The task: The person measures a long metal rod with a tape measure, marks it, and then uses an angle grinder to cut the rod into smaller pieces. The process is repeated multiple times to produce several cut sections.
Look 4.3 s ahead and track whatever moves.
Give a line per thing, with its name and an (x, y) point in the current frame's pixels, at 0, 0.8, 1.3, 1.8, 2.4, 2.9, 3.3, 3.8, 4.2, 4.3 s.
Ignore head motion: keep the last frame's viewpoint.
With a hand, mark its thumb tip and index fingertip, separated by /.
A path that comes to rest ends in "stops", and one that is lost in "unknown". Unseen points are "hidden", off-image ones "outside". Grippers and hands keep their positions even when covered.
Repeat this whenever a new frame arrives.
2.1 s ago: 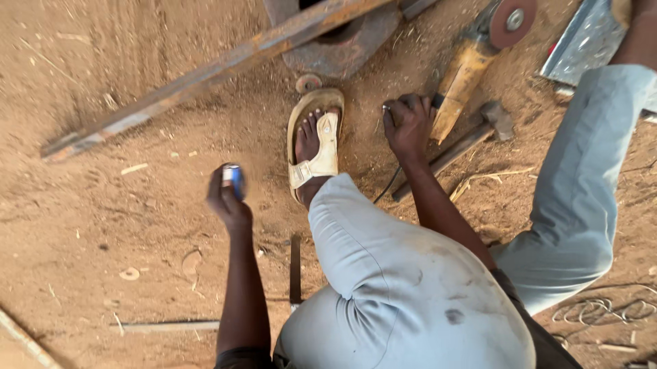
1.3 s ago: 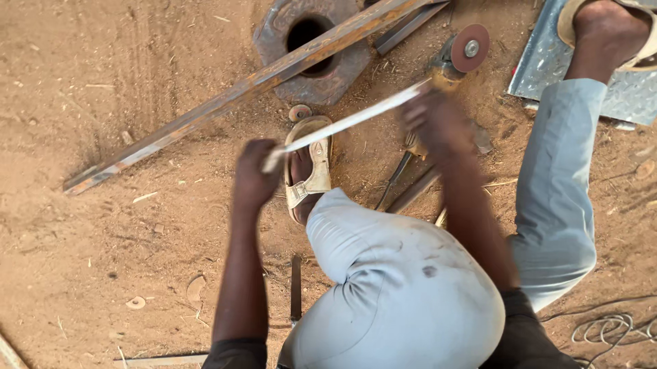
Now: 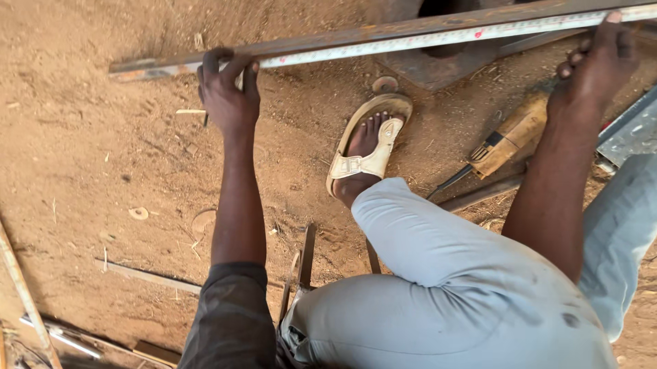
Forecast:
blue tape measure: (239, 76) (249, 70) (308, 60) (301, 61) (285, 77) (320, 154) (336, 141) (339, 122) (334, 126) (332, 103)
long rusty metal rod: (411, 30) (411, 30) (399, 25) (391, 28) (419, 17) (417, 20) (429, 12) outside outside outside
left hand: (255, 59)/(252, 58) (254, 52)/(255, 50) (312, 53)/(313, 48) (316, 51)/(313, 45) (293, 75)/(291, 70) (338, 136)/(334, 140) (356, 118)/(349, 114) (353, 94)/(346, 97) (346, 97)/(338, 95) (347, 92)/(337, 90)
right hand: (617, 13)/(600, 39) (562, 26)/(548, 49) outside/(650, 23) (482, 116)/(479, 106) (546, 33)/(526, 42) outside/(561, 12) outside outside outside outside

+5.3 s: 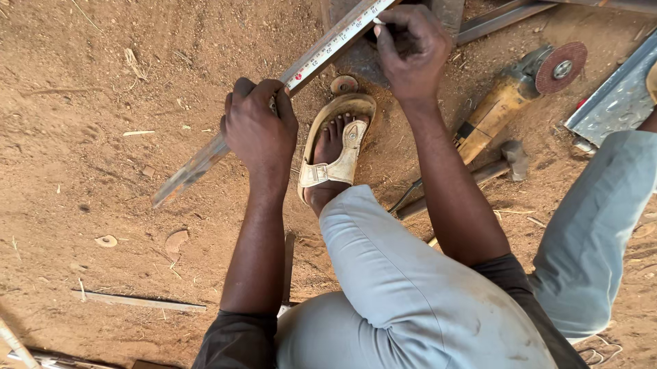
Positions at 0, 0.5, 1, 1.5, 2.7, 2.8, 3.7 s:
blue tape measure: (275, 100) (274, 98) (273, 96) (273, 96) (321, 155) (319, 152) (418, 143)
long rusty metal rod: (323, 53) (326, 51) (325, 51) (335, 42) (293, 74) stops
small white chalk piece: (377, 21) (373, 19) (374, 17) (389, 73) hidden hidden hidden
left hand: (280, 87)/(277, 89) (280, 84)/(277, 87) (276, 83)/(274, 86) (279, 87)/(279, 87) (297, 137)/(293, 127) (300, 136)/(293, 125) (126, 225)/(127, 183)
right hand: (381, 24)/(382, 20) (377, 23)/(383, 26) (372, 26)/(375, 27) (395, 74)/(399, 69) (319, 159)/(309, 121) (317, 147)/(308, 125) (406, 131)/(402, 126)

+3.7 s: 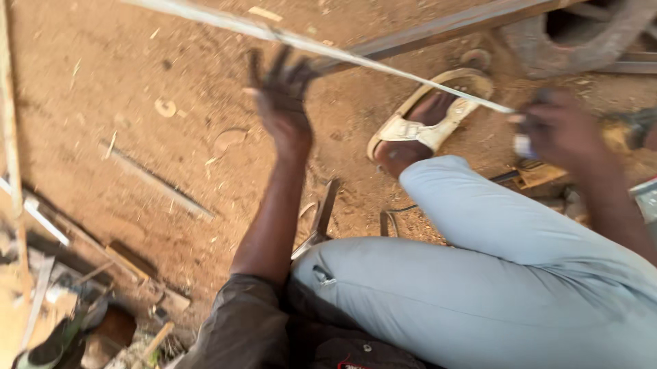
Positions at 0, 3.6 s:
blue tape measure: (525, 141) (606, 27)
left hand: (254, 84)/(259, 51) outside

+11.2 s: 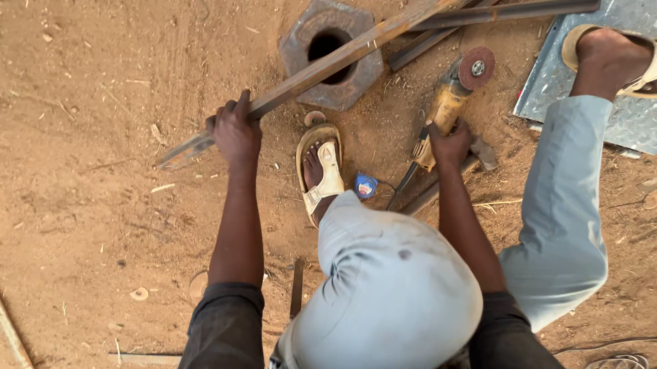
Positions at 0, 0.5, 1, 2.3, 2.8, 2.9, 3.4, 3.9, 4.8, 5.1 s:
long rusty metal rod: (339, 58) (329, 61) (326, 64) (325, 60) (337, 59) (335, 55) stops
yellow angle grinder: (446, 109) (434, 123) (443, 111) (459, 133) (461, 104) (460, 93) (451, 82) stops
left hand: (252, 110)/(247, 90) (257, 101)/(250, 75) (414, 173)/(407, 119) (291, 105)/(255, 84) (293, 86)/(273, 79) (297, 84)/(275, 80) (303, 82)/(281, 83) stops
right hand: (502, 67)/(526, 62) (415, 132)/(435, 120) (428, 114)/(449, 84) (455, 131)/(453, 117) (447, 111)/(448, 95) (445, 103)/(447, 89) (436, 89)/(438, 75) stops

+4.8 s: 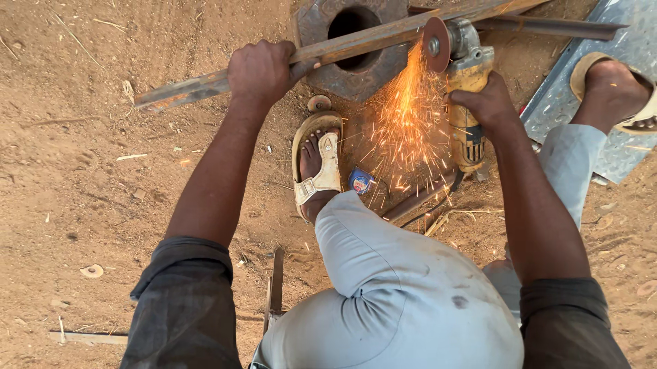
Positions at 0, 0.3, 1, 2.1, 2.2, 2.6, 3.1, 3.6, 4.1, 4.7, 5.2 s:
long rusty metal rod: (361, 42) (362, 41) (365, 41) (366, 42) (365, 43) (373, 38) (378, 31) (381, 26) (376, 30) stops
yellow angle grinder: (467, 92) (467, 90) (467, 90) (465, 88) (465, 87) (468, 88) (459, 104) (475, 85) (470, 77) stops
left hand: (316, 66)/(287, 63) (318, 64)/(286, 64) (315, 61)/(284, 62) (319, 62)/(286, 62) (318, 62)/(286, 62) (318, 61)/(287, 61) (315, 61)/(287, 63) (331, 59)/(338, 29) (349, 47)/(343, 35) (345, 45)/(339, 31) (348, 46)/(340, 26)
right hand: (453, 98)/(455, 81) (454, 95)/(454, 81) (452, 95)/(452, 80) (451, 93)/(453, 77) (451, 92)/(454, 75) (452, 88)/(454, 76) (445, 110)/(447, 97) (459, 91)/(461, 74) (457, 80)/(457, 67) stops

